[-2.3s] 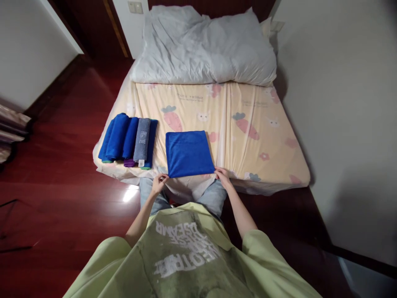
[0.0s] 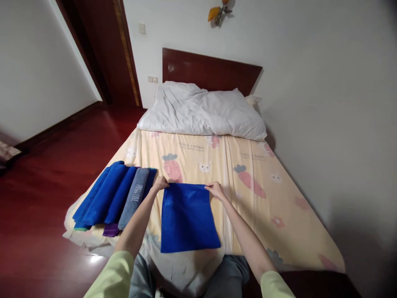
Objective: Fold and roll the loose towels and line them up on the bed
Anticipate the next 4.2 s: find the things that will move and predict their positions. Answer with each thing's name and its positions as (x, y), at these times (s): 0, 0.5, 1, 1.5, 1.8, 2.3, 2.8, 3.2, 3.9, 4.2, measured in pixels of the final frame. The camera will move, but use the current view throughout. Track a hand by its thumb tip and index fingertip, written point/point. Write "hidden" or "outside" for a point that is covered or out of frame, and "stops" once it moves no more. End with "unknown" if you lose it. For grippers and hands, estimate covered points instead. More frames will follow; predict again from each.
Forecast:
small blue square towel: (188, 217) (200, 219) (216, 240) (210, 282) (205, 281) (202, 288) (190, 217) (190, 202) stops
left hand: (169, 185)/(168, 186) (170, 198)/(173, 195) (169, 229)/(172, 219) (162, 281)/(161, 263) (162, 287)/(158, 273) (161, 269)/(156, 259) (177, 183)/(176, 182) (180, 172)/(178, 171) (187, 183)/(181, 174) (190, 189)/(186, 179)
right hand: (203, 187)/(205, 187) (246, 212)/(245, 209) (303, 270)/(300, 263) outside outside (271, 295)/(263, 278) (210, 189)/(210, 188) (210, 176)/(209, 176) (202, 183)/(207, 178) (200, 189)/(205, 180)

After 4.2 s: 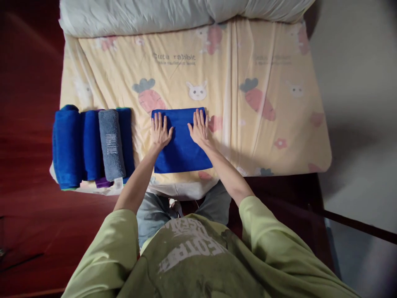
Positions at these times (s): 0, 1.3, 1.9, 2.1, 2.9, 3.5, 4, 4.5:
left hand: (174, 128)/(167, 116) (163, 174)/(160, 161) (162, 177)/(160, 163) (162, 181)/(160, 166) (152, 180)/(163, 171) (153, 183)/(161, 173) (150, 174)/(152, 170) (153, 173)/(154, 173)
right hand: (188, 125)/(194, 113) (204, 169)/(206, 156) (204, 170)/(206, 157) (205, 173)/(204, 160) (211, 176)/(202, 169) (211, 178)/(202, 172) (213, 172)/(210, 167) (210, 167)/(210, 170)

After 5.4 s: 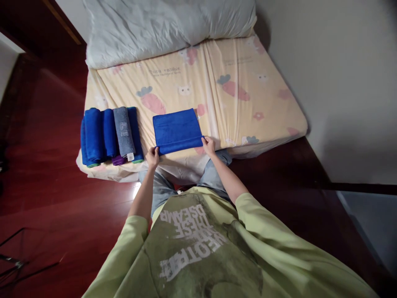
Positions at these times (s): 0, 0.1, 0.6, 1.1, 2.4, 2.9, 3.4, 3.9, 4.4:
left hand: (157, 148)/(157, 149) (157, 148)/(158, 149) (156, 146)/(157, 147) (157, 146)/(157, 147) (158, 146)/(158, 147) (158, 146)/(157, 145) (158, 147)/(157, 144) (159, 148)/(162, 147) (162, 154)/(163, 145)
right hand: (202, 136)/(202, 140) (202, 136)/(202, 140) (202, 136)/(201, 140) (202, 136)/(201, 140) (201, 137)/(202, 139) (201, 138)/(203, 138) (202, 138)/(199, 138) (202, 143)/(197, 139) (202, 146)/(198, 138)

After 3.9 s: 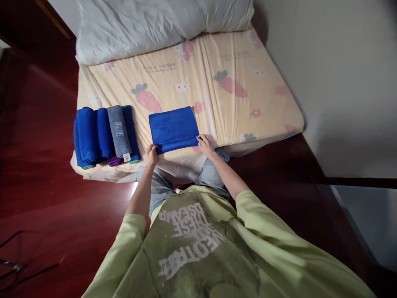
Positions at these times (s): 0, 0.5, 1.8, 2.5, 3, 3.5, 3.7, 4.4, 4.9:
left hand: (155, 148)/(159, 147) (159, 154)/(159, 145) (155, 157)/(156, 153) (155, 151)/(155, 152) stops
right hand: (200, 142)/(194, 138) (200, 145)/(195, 137) (203, 146)/(200, 144) (201, 140)/(203, 145) (201, 140)/(201, 142) (202, 141)/(202, 143) (202, 142)/(202, 143) (201, 142)/(203, 142) (203, 143)/(198, 142)

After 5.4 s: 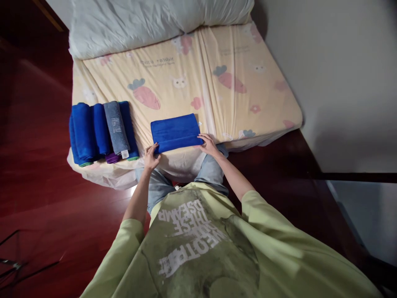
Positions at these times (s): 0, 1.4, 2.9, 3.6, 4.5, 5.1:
left hand: (160, 154)/(159, 145) (154, 147)/(155, 149) (155, 147)/(153, 146) (156, 148)/(159, 146) (154, 153)/(157, 147) (153, 141)/(153, 142)
right hand: (201, 145)/(196, 137) (200, 135)/(203, 140) (200, 136)/(203, 136) (201, 138)/(195, 137) (203, 143)/(198, 138) (198, 131)/(200, 134)

